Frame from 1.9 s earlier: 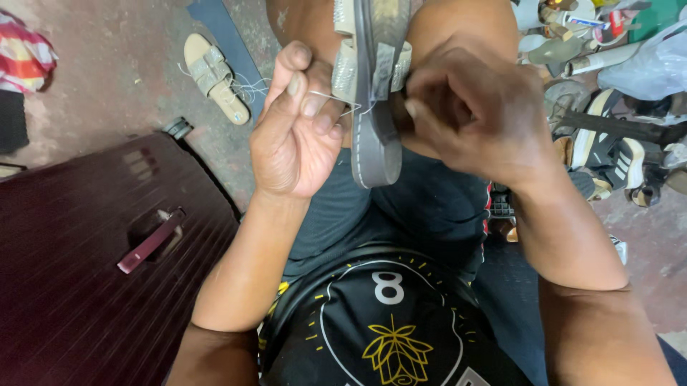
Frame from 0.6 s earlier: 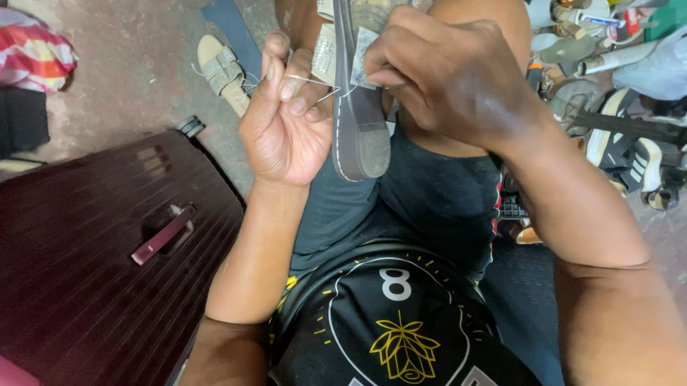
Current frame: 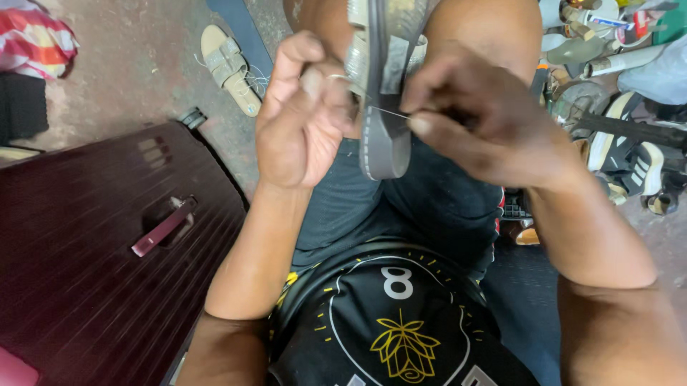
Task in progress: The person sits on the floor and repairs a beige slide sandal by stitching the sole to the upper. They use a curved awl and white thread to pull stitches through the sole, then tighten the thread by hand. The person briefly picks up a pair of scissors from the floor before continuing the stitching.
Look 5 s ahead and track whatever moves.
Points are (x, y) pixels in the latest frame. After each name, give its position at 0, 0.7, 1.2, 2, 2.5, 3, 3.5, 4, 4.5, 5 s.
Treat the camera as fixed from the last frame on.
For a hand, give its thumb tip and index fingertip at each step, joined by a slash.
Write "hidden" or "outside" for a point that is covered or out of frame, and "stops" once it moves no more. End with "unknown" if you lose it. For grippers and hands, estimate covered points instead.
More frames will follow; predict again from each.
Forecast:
beige slide sandal with rhinestone straps: (385, 59) (442, 57) (431, 57) (420, 59) (422, 64) (444, 72) (414, 86) (422, 83) (408, 91) (440, 66)
awl with yellowish wooden handle: hidden hidden hidden hidden hidden (484, 145) (472, 186) (449, 136) (476, 124) (508, 111)
white stitching thread: (381, 108) (363, 110) (471, 135) (344, 113) (381, 139) (311, 95) (304, 98) (367, 102) (434, 139) (439, 126)
left hand: (309, 77)/(319, 59) (447, 152)/(490, 99) (453, 162)/(465, 99) (422, 158)/(425, 97) (381, 145)/(354, 146) (232, 68)/(211, 112) (386, 145)/(377, 113) (350, 99)/(339, 106) (385, 142)/(364, 129) (391, 123)/(382, 112)
right hand: (423, 126)/(424, 106) (473, 130)/(480, 130) unknown

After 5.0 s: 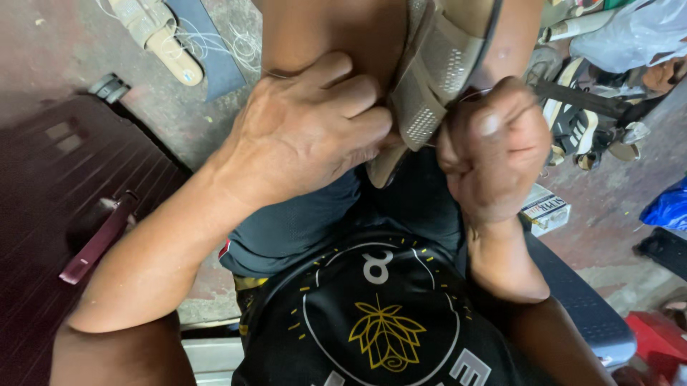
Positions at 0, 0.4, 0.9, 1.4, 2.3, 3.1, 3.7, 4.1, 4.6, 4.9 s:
beige slide sandal with rhinestone straps: (435, 75) (463, 70) (453, 82) (475, 108) (542, 195) (567, 242) (613, 136) (607, 97) (582, 90) (575, 87)
awl with yellowish wooden handle: (504, 129) (537, 120) (559, 103) (577, 122) (628, 238) outside outside outside outside outside
white stitching thread: (432, 145) (304, 87) (329, 116) (350, 126) hidden hidden hidden (462, 153) (447, 153) (439, 149)
left hand: (376, 136)/(367, 127) (448, 143)/(442, 111) (392, 167)/(375, 119) (438, 199)/(430, 144) (544, 302)/(543, 251) (580, 277)/(594, 247) (589, 206)/(595, 161) (577, 174)/(578, 133) (573, 173)/(578, 134) (564, 172)/(573, 132)
right hand: (501, 113)/(488, 135) (503, 72)/(533, 71) (498, 79)/(546, 79) (536, 94)/(566, 92) (627, 273)/(584, 206) outside/(667, 200) outside outside outside/(686, 113) outside/(683, 111)

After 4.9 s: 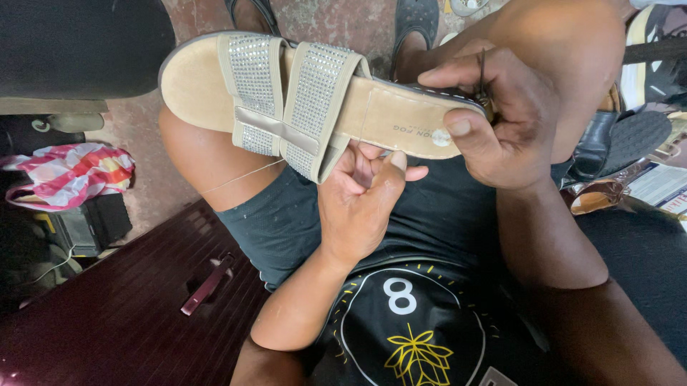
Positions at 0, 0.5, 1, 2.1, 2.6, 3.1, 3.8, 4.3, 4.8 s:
beige slide sandal with rhinestone straps: (317, 105) (349, 103) (361, 147) (304, 107) (310, 71) (312, 87) (312, 138) (328, 188) (328, 195)
awl with yellowish wooden handle: (483, 94) (491, 47) (411, 74) (411, 76) (439, 82) (411, 168) (376, 186) (388, 226) (383, 225)
white stitching thread: (247, 175) (299, 185) hidden (216, 86) (306, 49) (281, 90) (252, 136) (335, 236) (291, 279)
left hand: (399, 159)/(399, 124) (431, 208)/(405, 139) (388, 187)/(367, 107) (346, 165)/(353, 145) (347, 169)/(327, 173) (367, 164)/(325, 138) (354, 236)/(316, 186) (350, 262)/(285, 247) (272, 281)/(252, 281)
right hand: (449, 120)/(440, 79) (496, 54)/(454, 77) (428, 85)/(405, 109) (420, 93)/(396, 100) (426, 102)/(413, 88) (362, 179)/(388, 138) (350, 208)/(359, 162) (365, 244)/(351, 181) (363, 240)/(347, 191)

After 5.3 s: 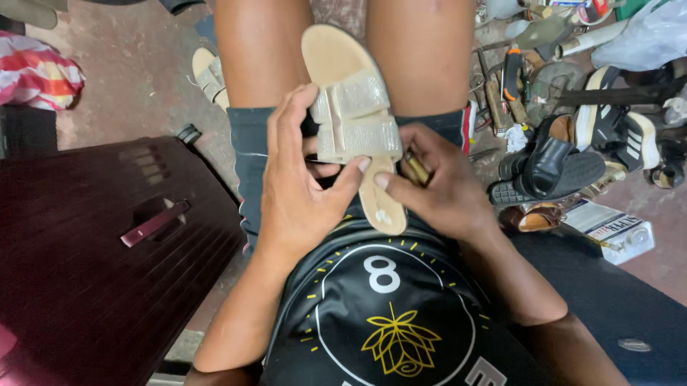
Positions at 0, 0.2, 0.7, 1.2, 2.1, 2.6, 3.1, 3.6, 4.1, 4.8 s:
beige slide sandal with rhinestone straps: (357, 127) (362, 132) (362, 136) (364, 134) (362, 134) (359, 135) (360, 132) (357, 136) (366, 130) (453, 95)
awl with yellowish wooden handle: (411, 161) (411, 172) (406, 172) (407, 175) (414, 171) (406, 179) (404, 179) (410, 183) (413, 153) hidden
white stitching thread: (249, 154) (273, 154) (275, 144) (272, 148) (281, 150) (280, 153) (355, 192) (355, 197) (282, 154) (287, 156)
left hand: (359, 160)/(310, 87) (363, 169)/(334, 93) (348, 156)/(345, 121) (339, 154)/(331, 168) (348, 163)/(350, 145) (354, 172)/(358, 158) (343, 161)/(355, 148) (347, 173)/(354, 155) (360, 176)/(361, 163) (430, 200)/(388, 151)
right hand: (378, 176)/(382, 145) (380, 191)/(390, 157) (371, 197)/(384, 156) (413, 177)/(402, 157) (389, 204)/(392, 152) (373, 213)/(388, 160) (376, 205)/(392, 160) (383, 199)/(391, 173) (378, 170)/(393, 127) (431, 118)/(424, 100)

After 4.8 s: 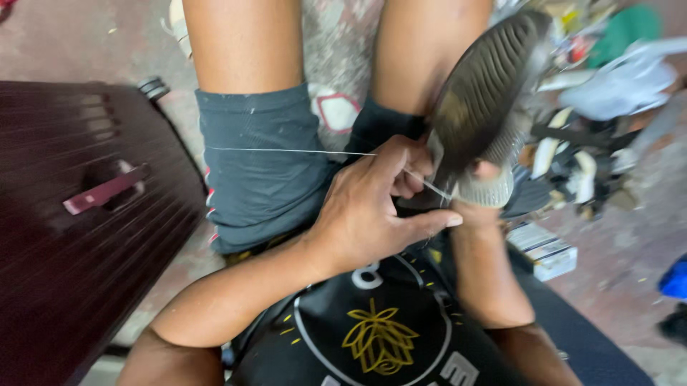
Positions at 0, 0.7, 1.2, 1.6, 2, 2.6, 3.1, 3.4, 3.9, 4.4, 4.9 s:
beige slide sandal with rhinestone straps: (483, 118) (459, 126) (419, 118) (405, 91) (332, 70) (255, 47) (235, 48) (257, 43) (283, 52) (296, 72) (308, 69)
awl with yellowish wooden handle: hidden hidden (469, 140) (483, 109) (432, 61) (371, 47) (344, 36) (362, 33) (382, 31) (402, 62) (413, 62)
white stitching thread: (311, 151) (345, 172) (292, 154) (280, 133) (249, 127) (198, 95) hidden hidden hidden hidden hidden
left hand: (449, 220)/(416, 164) (466, 216)/(428, 174) (422, 192)/(422, 126) (410, 150)/(420, 100) (362, 133)/(357, 73) (267, 86)/(281, 55) (249, 72)/(260, 44) (259, 76)/(296, 65) (297, 99)/(301, 72) (304, 115)/(334, 95) (311, 110)/(340, 95)
right hand: (447, 134)/(441, 115) (452, 139)/(416, 138) (444, 140)/(447, 115) (445, 134)/(460, 84) (424, 94)/(395, 50) (339, 69)/(344, 48) (318, 41)/(326, 38) (333, 27)/(347, 25) (353, 39)/(357, 8) (375, 68)/(396, 40) (386, 76)/(407, 48)

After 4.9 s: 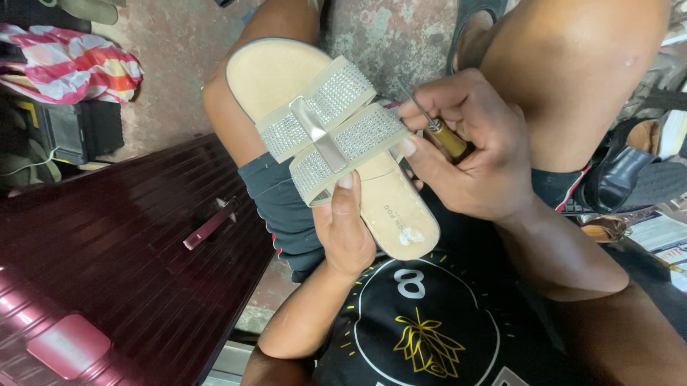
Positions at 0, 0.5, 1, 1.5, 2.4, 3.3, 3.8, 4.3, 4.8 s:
beige slide sandal with rhinestone straps: (335, 145) (325, 119) (331, 118) (372, 80) (368, 96) (376, 98) stops
awl with yellowish wooden handle: (435, 125) (428, 135) (422, 156) (440, 130) (430, 134) stops
white stitching thread: hidden hidden hidden hidden (349, 163) (300, 163) (290, 164) (290, 167) (284, 168)
left hand: (344, 177)/(373, 151) (346, 144)/(350, 112) (357, 135)/(372, 99) (318, 140)/(316, 112) (333, 140)/(349, 139) (346, 139)/(357, 136) (356, 140)/(357, 142) (361, 139)/(365, 143) (365, 145)/(365, 141)
right hand: (408, 142)/(425, 114) (431, 146)/(411, 155) (391, 215)/(417, 172) (392, 179)/(432, 143) (383, 175)/(421, 147) (383, 170)/(422, 145) (378, 165)/(417, 145) (384, 170)/(420, 147) (386, 173)/(423, 148)

